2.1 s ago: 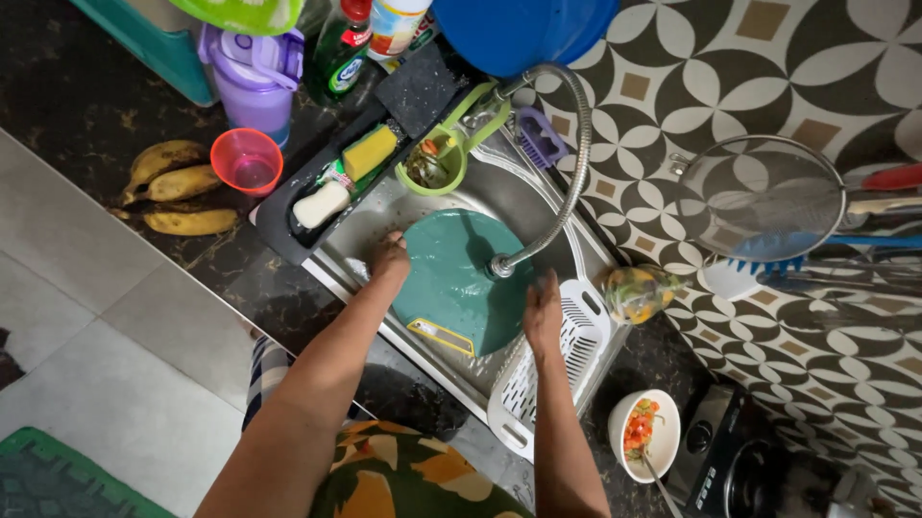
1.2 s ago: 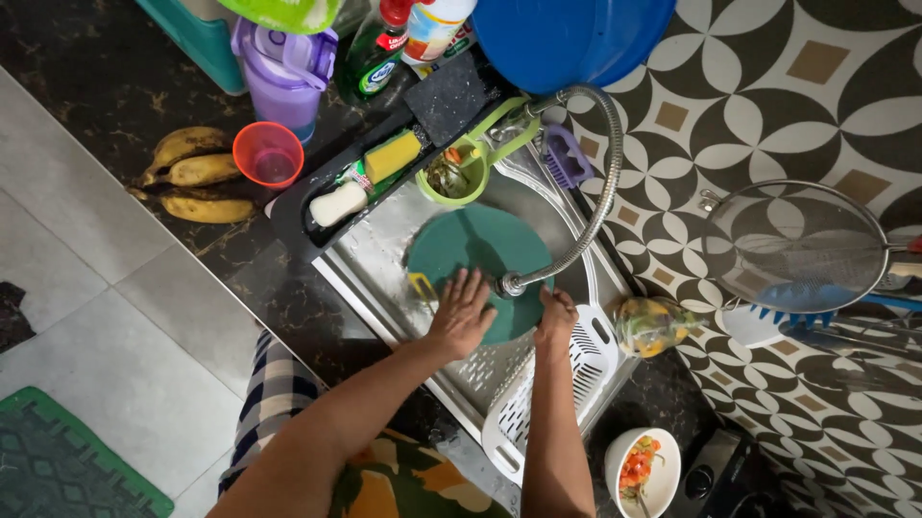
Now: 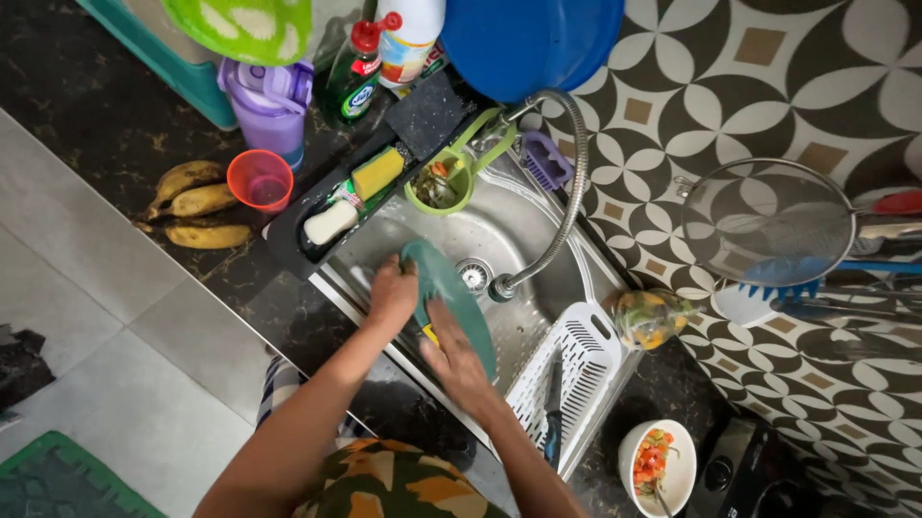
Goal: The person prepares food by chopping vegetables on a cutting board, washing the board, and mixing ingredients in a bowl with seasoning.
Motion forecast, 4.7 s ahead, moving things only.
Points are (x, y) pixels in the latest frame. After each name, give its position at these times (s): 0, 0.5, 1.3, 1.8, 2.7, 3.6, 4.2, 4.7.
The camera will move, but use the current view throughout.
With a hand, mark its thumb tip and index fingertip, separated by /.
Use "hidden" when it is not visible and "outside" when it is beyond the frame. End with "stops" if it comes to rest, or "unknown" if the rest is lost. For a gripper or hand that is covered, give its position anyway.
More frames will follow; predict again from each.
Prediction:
round green cutting board with yellow handle: (451, 305) (474, 335) (585, 386) (720, 362) (812, 101) (780, 35) (767, 138) (691, 194)
blue plastic basin: (530, 35) (530, 35) (530, 35) (530, 35) outside (527, 6) stops
left hand: (411, 259)/(404, 260) (414, 275)/(428, 319) (517, 385)/(526, 371) outside (605, 8)/outside outside (604, 35)/(650, 35) (626, 27)/(633, 42)
right hand: (422, 343)/(428, 305) (557, 384)/(545, 370) (701, 401)/(738, 385) (765, 460)/(774, 450) (880, 146)/(871, 175) outside (841, 181)/(832, 186) (746, 224)/(746, 219)

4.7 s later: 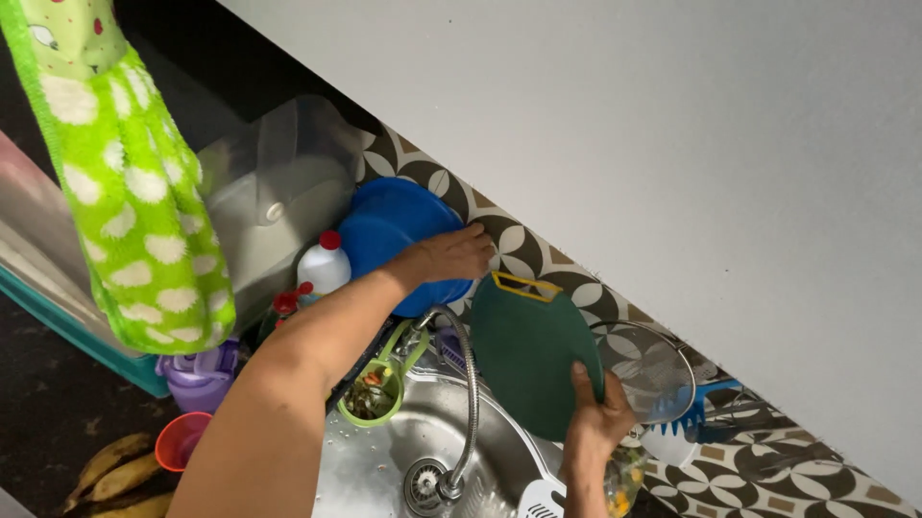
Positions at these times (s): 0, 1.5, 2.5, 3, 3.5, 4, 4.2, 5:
round green cutting board with yellow handle: (534, 354) (553, 301) (558, 360) (578, 329) (581, 303) (545, 268) (526, 253) (514, 243)
blue plastic basin: (403, 245) (410, 249) (402, 245) (413, 232) (405, 225) (402, 225) stops
left hand: (467, 252)/(477, 257) (419, 196)/(439, 188) (358, 275)/(355, 285) (367, 246)/(350, 264) (349, 253)/(370, 256) (349, 238)/(376, 262) (343, 242)/(374, 263) (342, 241)/(381, 265)
right hand: (577, 367)/(579, 363) (605, 320)/(608, 317) (601, 382)/(605, 393) (623, 358)/(623, 366) (648, 324)/(641, 355) (594, 261)/(627, 250) (592, 226)/(623, 216) (560, 224)/(582, 229)

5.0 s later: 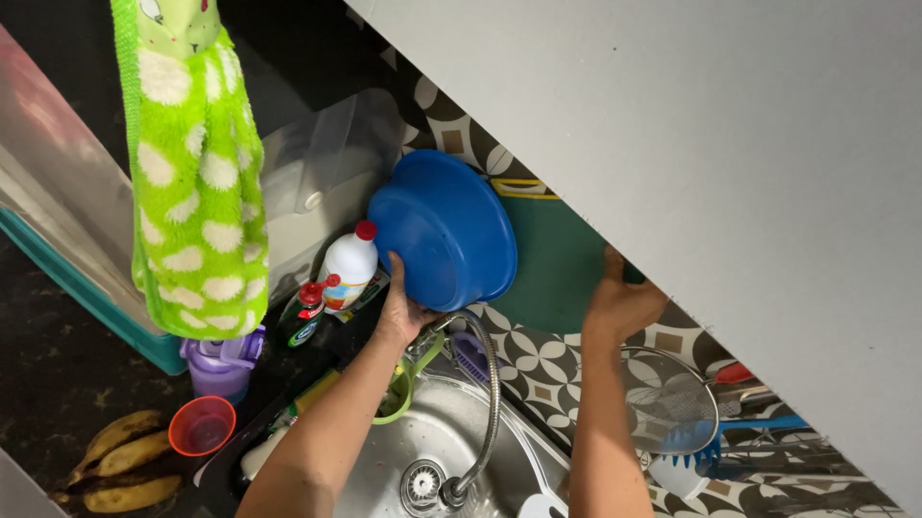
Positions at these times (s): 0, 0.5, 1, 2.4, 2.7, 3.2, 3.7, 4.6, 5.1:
round green cutting board with yellow handle: (553, 259) (551, 235) (544, 272) stops
blue plastic basin: (439, 230) (447, 229) (438, 241) (440, 270) stops
flexible metal faucet hose: (494, 380) (494, 380) (494, 380) (494, 380) (494, 380) (494, 380) (496, 374) (479, 358) (479, 358)
left hand: (386, 241)/(414, 265) (398, 246)/(413, 268) (390, 269)/(400, 277) outside/(376, 509) outside outside outside (313, 517)/outside (307, 517)/outside
right hand: (611, 248)/(634, 256) (598, 266)/(614, 270) (579, 465)/(599, 444) outside outside (361, 443)/(363, 428) (422, 511)/(440, 483) outside (387, 462)/(387, 459)

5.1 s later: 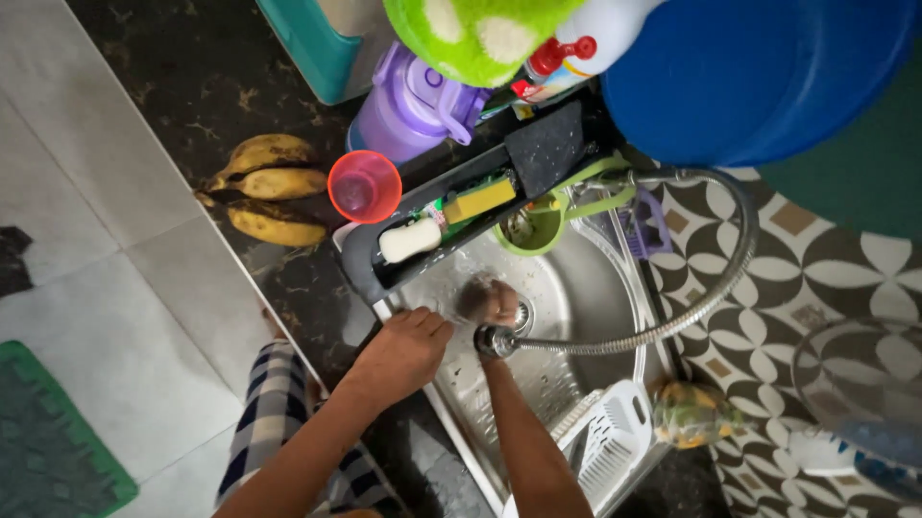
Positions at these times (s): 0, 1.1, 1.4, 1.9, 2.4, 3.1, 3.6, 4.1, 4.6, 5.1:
left hand: (447, 334)/(444, 333) (447, 326)/(445, 325) (448, 328)/(448, 329) (451, 332)/(456, 322) (461, 324)/(461, 316) (463, 342)/(463, 338) (459, 337)/(463, 328) stops
right hand: (496, 288)/(496, 285) (435, 330)/(437, 304) (517, 309)/(522, 307) (517, 297)/(533, 290) (535, 338)/(546, 334) (525, 391)/(535, 389) (522, 386)/(535, 382) (523, 322)/(544, 310) (557, 346)/(563, 335) (506, 300)/(517, 287)

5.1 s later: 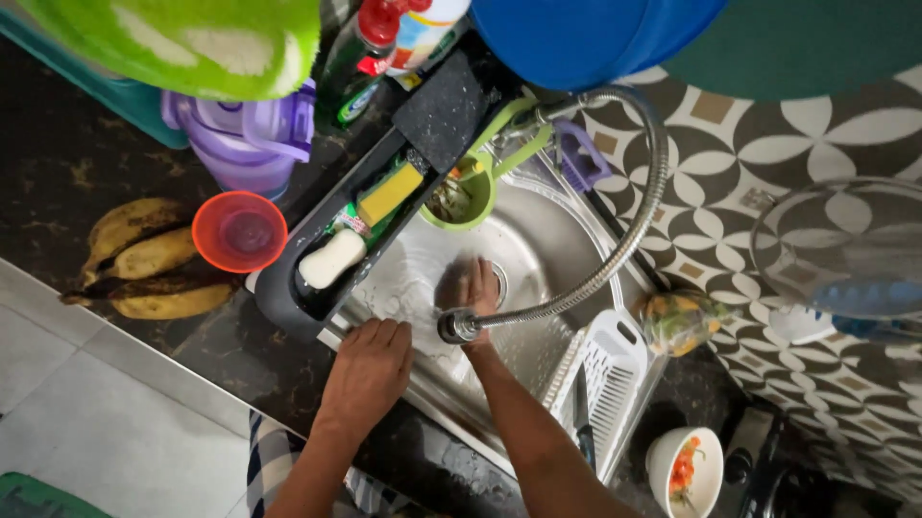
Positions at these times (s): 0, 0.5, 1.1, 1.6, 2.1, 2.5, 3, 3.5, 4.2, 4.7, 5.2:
left hand: (406, 341)/(406, 331) (399, 343)/(400, 340) (401, 343)/(403, 336) (402, 345)/(401, 340) (400, 347)/(402, 339) (404, 341)/(401, 336) (407, 339)/(403, 335) (406, 340)/(403, 331) (401, 341)/(402, 340) (409, 348)/(407, 347) (406, 355)/(403, 357)
right hand: (461, 276)/(469, 258) (476, 265)/(496, 260) (512, 271)/(518, 266) (490, 257)/(492, 249) (446, 246)/(467, 219) (495, 305)/(523, 300) (418, 258)/(448, 228) (477, 306)/(468, 293) (384, 238)/(381, 222) (424, 335)/(436, 320) (449, 297)/(443, 295)

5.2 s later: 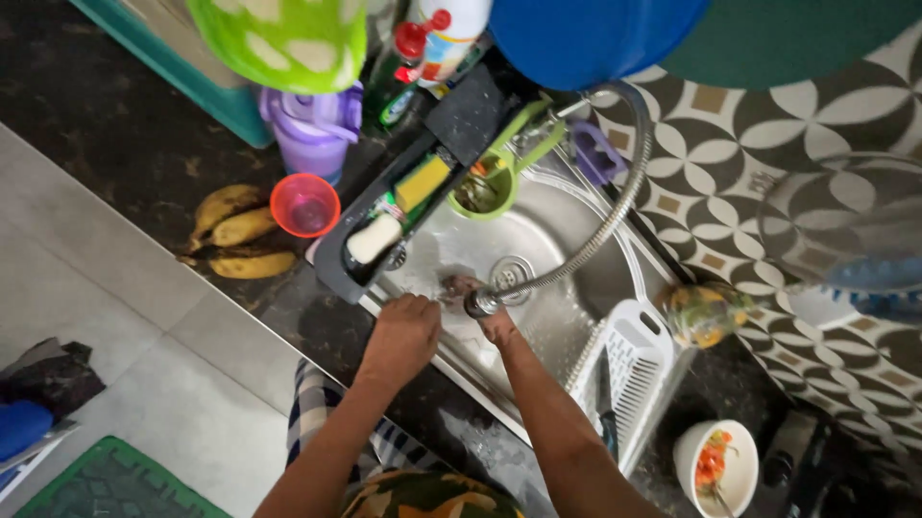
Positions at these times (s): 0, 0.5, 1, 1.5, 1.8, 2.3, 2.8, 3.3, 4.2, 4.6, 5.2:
left hand: (433, 319)/(431, 319) (435, 309)/(430, 311) (437, 313)/(433, 320) (438, 312)/(435, 320) (443, 313)/(440, 318) (441, 316)/(439, 329) (444, 317)/(439, 334) (470, 330)/(464, 337) (474, 348)/(464, 355) (474, 344)/(467, 348) (454, 347)/(449, 351)
right hand: (476, 284)/(471, 281) (387, 272)/(395, 258) (513, 296)/(515, 296) (492, 295)/(493, 300) (500, 273)/(495, 275) (579, 161)/(584, 156) (600, 137)/(595, 132) (521, 340)/(520, 343) (616, 446)/(632, 439) (624, 441)/(618, 448) (613, 505)/(612, 497)

